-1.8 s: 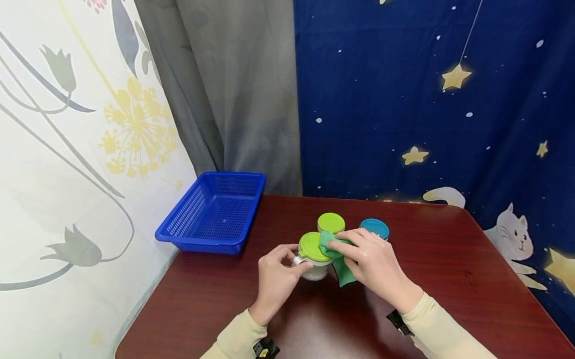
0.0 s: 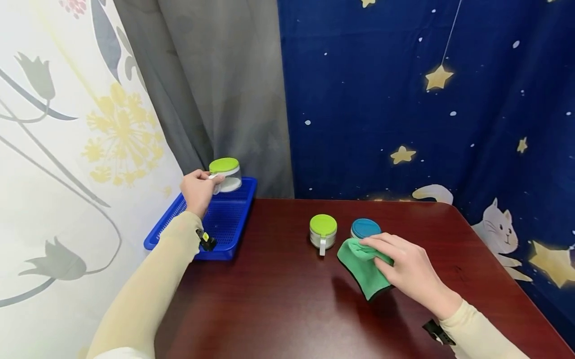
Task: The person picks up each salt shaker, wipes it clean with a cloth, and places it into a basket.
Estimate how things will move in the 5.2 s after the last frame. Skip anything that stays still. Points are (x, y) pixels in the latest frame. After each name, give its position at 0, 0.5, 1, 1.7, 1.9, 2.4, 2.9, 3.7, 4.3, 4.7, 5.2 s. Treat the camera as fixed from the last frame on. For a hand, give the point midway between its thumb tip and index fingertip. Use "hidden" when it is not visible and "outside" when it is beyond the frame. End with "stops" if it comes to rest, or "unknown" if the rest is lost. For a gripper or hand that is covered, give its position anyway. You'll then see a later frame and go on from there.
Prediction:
green-lidded salt shaker: (226, 174) (214, 185) (213, 200) (213, 203) (214, 203) (216, 202) (220, 207) (214, 202) stops
left hand: (211, 179) (201, 188) (202, 202) (200, 211) (199, 210) (204, 200) (218, 192) (268, 205) (296, 223) (310, 237) (320, 241)
right hand: (364, 250) (373, 253) (372, 257) (367, 261) (367, 260) (369, 260) (370, 258) (372, 258) (370, 256) stops

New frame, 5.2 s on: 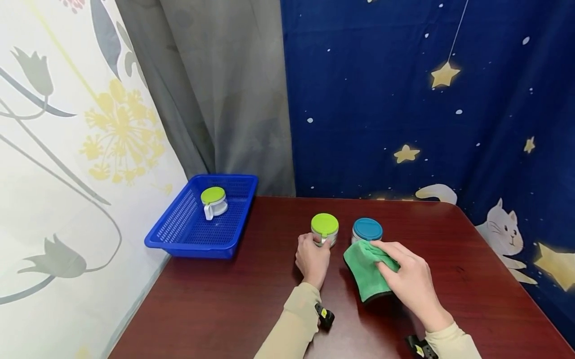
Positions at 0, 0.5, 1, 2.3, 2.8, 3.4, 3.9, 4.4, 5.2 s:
green-lidded salt shaker: (324, 229) (323, 234) (323, 235) (318, 238) (311, 233) (313, 236) (313, 241) (311, 239) (305, 238)
green cloth: (368, 268) (367, 270) (366, 272) (332, 263) (329, 275) (326, 277) (330, 260) (328, 260) (328, 273)
left hand: (321, 241) (317, 245) (314, 245) (308, 252) (301, 246) (301, 249) (303, 253) (302, 253) (294, 251)
right hand: (370, 253) (370, 255) (367, 256) (326, 244) (321, 264) (322, 263) (330, 243) (327, 245) (326, 258)

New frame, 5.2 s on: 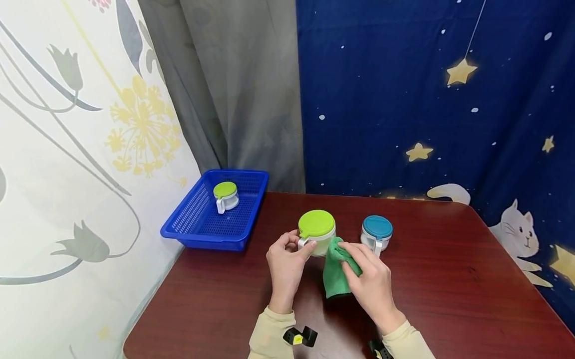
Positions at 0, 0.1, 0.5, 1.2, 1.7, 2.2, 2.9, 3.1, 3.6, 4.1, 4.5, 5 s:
green-lidded salt shaker: (316, 231) (317, 231) (315, 231) (316, 237) (314, 234) (311, 232) (314, 239) stops
green cloth: (338, 267) (338, 267) (337, 267) (341, 252) (340, 257) (336, 267) (337, 268) (339, 263) (340, 257) (338, 273) (343, 269) (344, 266)
left hand: (305, 244) (305, 244) (301, 243) (303, 249) (298, 247) (294, 242) (293, 245) stops
right hand: (336, 253) (337, 252) (338, 251) (339, 236) (337, 242) (336, 250) (337, 251) (340, 246) (337, 243) (339, 252) (344, 250) (344, 249)

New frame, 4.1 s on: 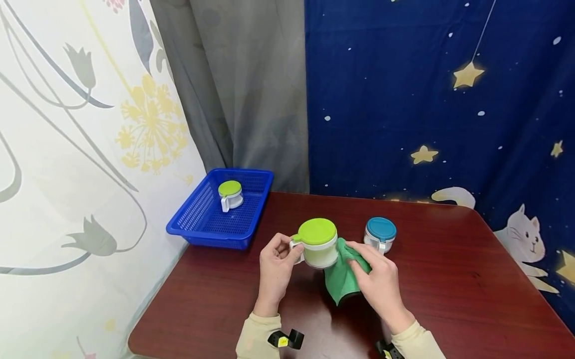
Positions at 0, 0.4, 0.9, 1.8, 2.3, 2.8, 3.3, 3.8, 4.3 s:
green-lidded salt shaker: (318, 241) (322, 243) (322, 241) (323, 247) (319, 246) (318, 245) (319, 251) (323, 257) (323, 255)
green cloth: (342, 272) (347, 269) (349, 265) (354, 256) (347, 273) (346, 274) (352, 263) (354, 256) (347, 281)
right hand: (343, 252) (348, 250) (349, 249) (349, 241) (345, 254) (343, 255) (348, 246) (348, 242) (341, 256)

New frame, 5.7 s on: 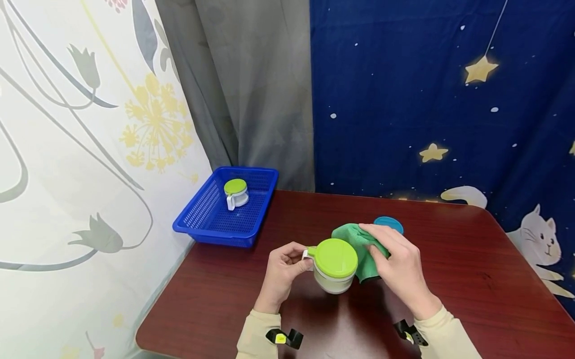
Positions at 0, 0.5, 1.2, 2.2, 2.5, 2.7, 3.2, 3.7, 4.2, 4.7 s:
green-lidded salt shaker: (335, 265) (336, 267) (335, 268) (338, 274) (340, 277) (340, 278) (338, 277) (339, 274) (340, 279) (341, 281)
green cloth: (361, 249) (360, 255) (359, 282) (358, 250) (357, 254) (359, 257) (363, 289) (364, 288) (359, 253) (358, 258)
left hand: (308, 258) (309, 259) (307, 259) (311, 265) stops
right hand: (359, 237) (351, 244) (345, 256) (354, 241) (350, 246) (348, 250) (345, 260) (346, 259) (354, 244) (345, 250)

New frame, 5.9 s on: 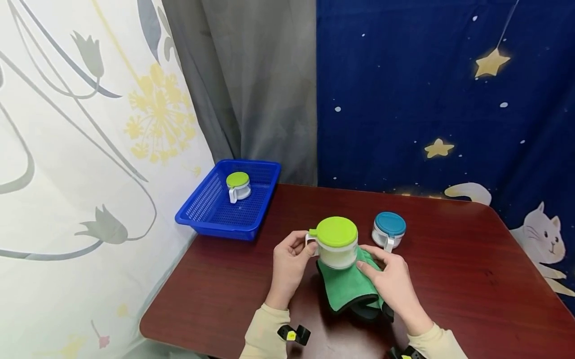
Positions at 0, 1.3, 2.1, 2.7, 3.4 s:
green-lidded salt shaker: (337, 242) (352, 246) (333, 244) (337, 248) (338, 248)
green cloth: (350, 284) (359, 283) (367, 248) stops
left hand: (311, 241) (330, 256) (318, 253) (323, 254) (325, 257)
right hand: (353, 255) (363, 251) (365, 239) (359, 243) (365, 241)

